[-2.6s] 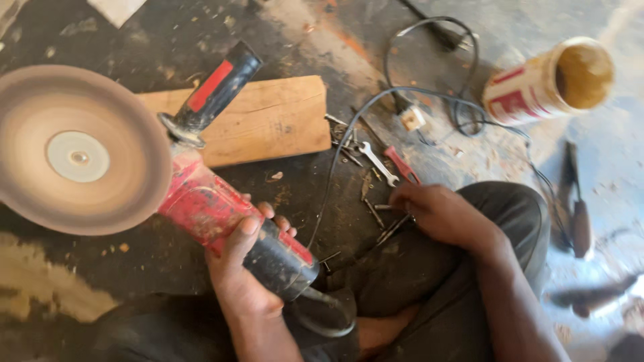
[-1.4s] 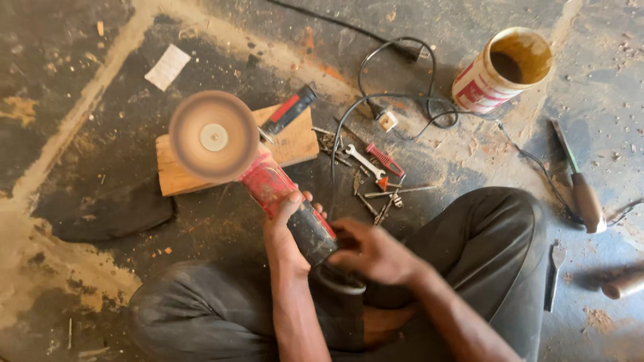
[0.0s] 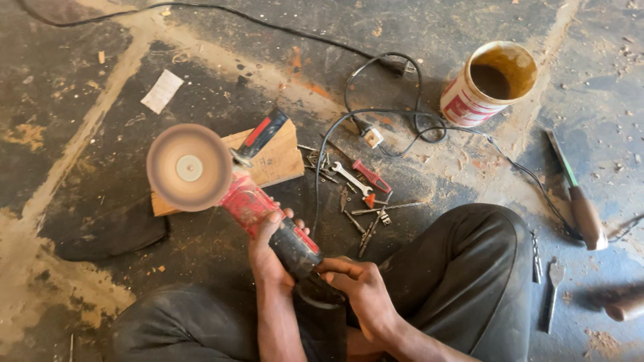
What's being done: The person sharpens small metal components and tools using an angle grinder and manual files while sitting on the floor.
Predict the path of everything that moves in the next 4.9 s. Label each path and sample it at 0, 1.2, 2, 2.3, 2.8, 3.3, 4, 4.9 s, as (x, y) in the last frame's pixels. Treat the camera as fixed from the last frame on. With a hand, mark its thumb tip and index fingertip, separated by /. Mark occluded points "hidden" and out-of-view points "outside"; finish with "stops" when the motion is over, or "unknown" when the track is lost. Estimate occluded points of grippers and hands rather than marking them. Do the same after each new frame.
red and black angle grinder: (241, 199) (210, 143) (299, 80) (300, 72) (306, 74) (313, 89) stops
thin hand file with red handle: (357, 165) (357, 165) (357, 165) (357, 165) (357, 165) (357, 165) (451, 242) outside
flat spade drill bit: (553, 289) (553, 289) (553, 289) (553, 289) (553, 289) (553, 289) (553, 289) (594, 235)
left hand: (274, 216)/(274, 204) (250, 159)/(251, 150) (327, 82)/(328, 86) (327, 72)/(330, 81) (327, 92)/(320, 126) (354, 156)/(354, 148) (354, 216)/(367, 196) (394, 256)/(400, 249)
right hand: (328, 277)/(316, 272) (412, 234)/(402, 232) (484, 176)/(498, 145) (482, 175)/(496, 143) (480, 173)/(493, 142) (483, 170)/(503, 135) (524, 258)/(529, 261) (599, 293)/(583, 294)

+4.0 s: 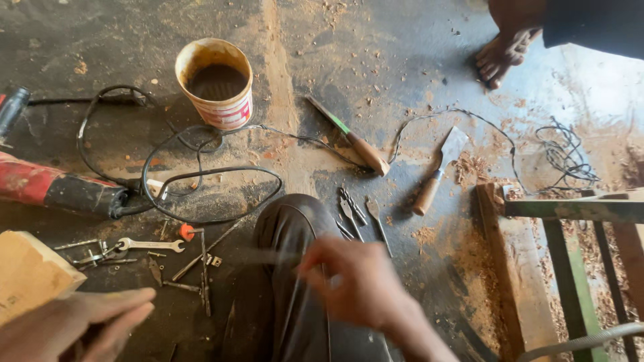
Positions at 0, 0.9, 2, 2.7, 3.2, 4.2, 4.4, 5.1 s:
short wooden plank: (28, 274) (28, 274) (28, 274) (0, 318) (75, 348) outside stops
thin hand file with red handle: (287, 258) (421, 219) (249, 238) (232, 261) (238, 263) (222, 291) (216, 298) (198, 293)
flat spade drill bit: (377, 220) (358, 210) (135, 314) outside (48, 313) (131, 350) (145, 341) (154, 333)
left hand: (142, 325)/(150, 289) outside/(188, 351) outside/(117, 340) outside (13, 333)/(14, 330) outside outside outside
right hand: (316, 268)/(322, 268) (370, 274)/(361, 281) (216, 321)/(209, 282) (201, 334)/(195, 317) (191, 333)/(187, 320) outside/(165, 338) outside/(144, 355) outside/(133, 351)

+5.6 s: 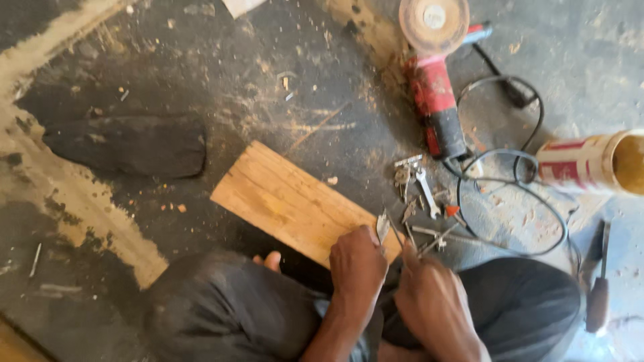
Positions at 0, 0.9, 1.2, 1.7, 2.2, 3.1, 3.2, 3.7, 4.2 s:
thin hand file with red handle: (399, 236) (394, 222) (411, 249) (391, 226) (398, 247) (403, 254) (412, 252) (401, 248) (407, 252)
left hand: (382, 246)/(374, 246) (384, 244)/(374, 245) (380, 248)/(373, 248) (381, 250)/(373, 249) (369, 245)/(367, 249) stops
right hand: (410, 273)/(407, 247) (408, 251)/(401, 232) (423, 281)/(417, 248) (407, 258)/(399, 237) (412, 280)/(406, 255) (421, 285)/(414, 255) (424, 282)/(418, 254) (415, 269)/(407, 248) (420, 276)/(412, 249)

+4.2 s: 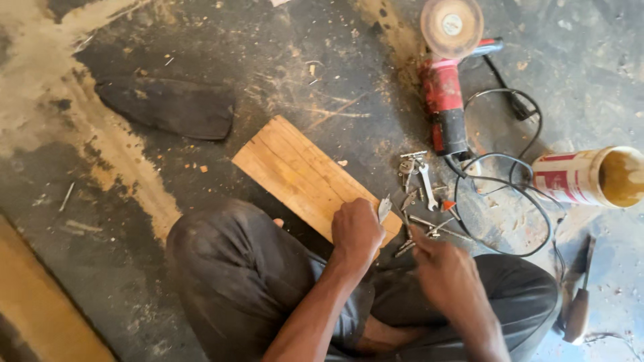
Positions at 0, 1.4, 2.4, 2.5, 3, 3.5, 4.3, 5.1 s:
thin hand file with red handle: (409, 226) (409, 192) (443, 238) (442, 259) (388, 266) (347, 254) (344, 247) (338, 240)
flat spade drill bit: (383, 212) (383, 208) (397, 206) (400, 210) (367, 245) (319, 230) (322, 219) (316, 217)
left hand: (373, 220)/(368, 219) (376, 218)/(369, 220) (400, 216)/(402, 216) (399, 224)/(413, 227) (361, 254)/(371, 249) (315, 239)/(325, 246) (317, 232)/(326, 241) (317, 230)/(325, 242)
right hand: (419, 248)/(414, 225) (414, 220)/(412, 201) (441, 282)/(443, 250) (439, 305)/(447, 272) (400, 313)/(406, 289) (361, 319)/(362, 285) (355, 303)/(357, 266) (354, 296)/(352, 255)

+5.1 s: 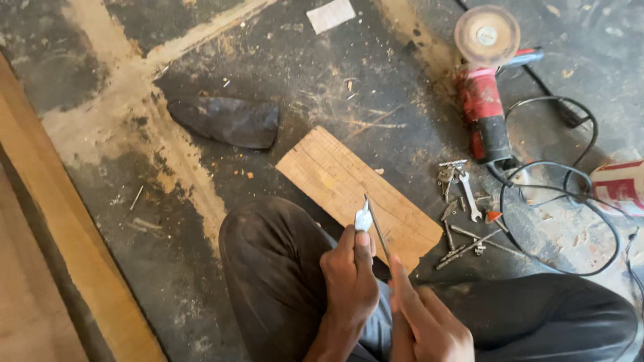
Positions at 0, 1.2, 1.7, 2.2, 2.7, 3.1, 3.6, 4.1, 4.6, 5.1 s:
thin hand file with red handle: (383, 243) (385, 252) (389, 221) (374, 204) (376, 242) (392, 254) (364, 282) (347, 255) (370, 229) (350, 218)
flat spade drill bit: (362, 222) (365, 229) (365, 227) (369, 228) (362, 227) (357, 244) (350, 250) (337, 236) (348, 241) (345, 241)
left hand: (364, 233)/(372, 246) (364, 238)/(372, 251) (363, 238)/(372, 252) (369, 241)/(373, 246) (363, 238)/(374, 250) (359, 248)/(371, 264) (350, 256)/(371, 255) (351, 252)/(353, 234) (351, 249)/(369, 246) (350, 254)/(357, 242)
right hand: (401, 299)/(397, 256) (397, 309)/(399, 268) (397, 283)/(402, 243) (391, 269)/(391, 229) (388, 298)/(393, 262) (406, 289)/(408, 261) (373, 324)/(369, 302) (361, 298)/(358, 276) (385, 279)/(386, 245) (365, 286)/(363, 249)

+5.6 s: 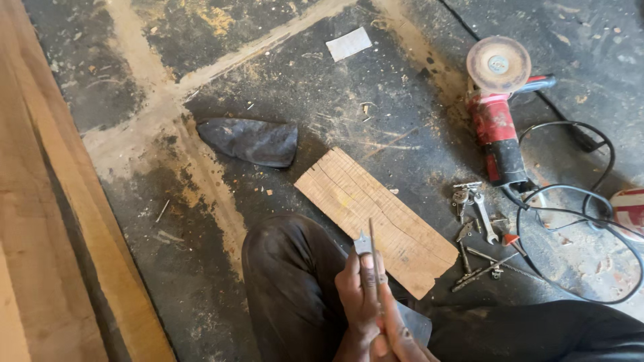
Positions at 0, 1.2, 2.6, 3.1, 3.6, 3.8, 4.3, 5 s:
thin hand file with red handle: (375, 261) (360, 250) (385, 211) (399, 233) (389, 245) (444, 208) (455, 275) (400, 250)
flat spade drill bit: (363, 246) (356, 237) (380, 252) (391, 257) (380, 246) (385, 242) (396, 239) (390, 245)
left hand: (367, 259)/(380, 255) (373, 251)/(369, 243) (382, 261)/(390, 255) (394, 259)/(393, 248) (382, 255)/(396, 257) (388, 250)/(400, 261) (399, 248)/(411, 256) (387, 250)/(394, 261)
right hand: (379, 314)/(376, 281) (374, 306)/(373, 268) (397, 275)/(399, 241) (399, 303)/(401, 268) (410, 308)/(405, 271) (448, 271)/(445, 239) (447, 332)/(450, 300) (407, 314)/(407, 280)

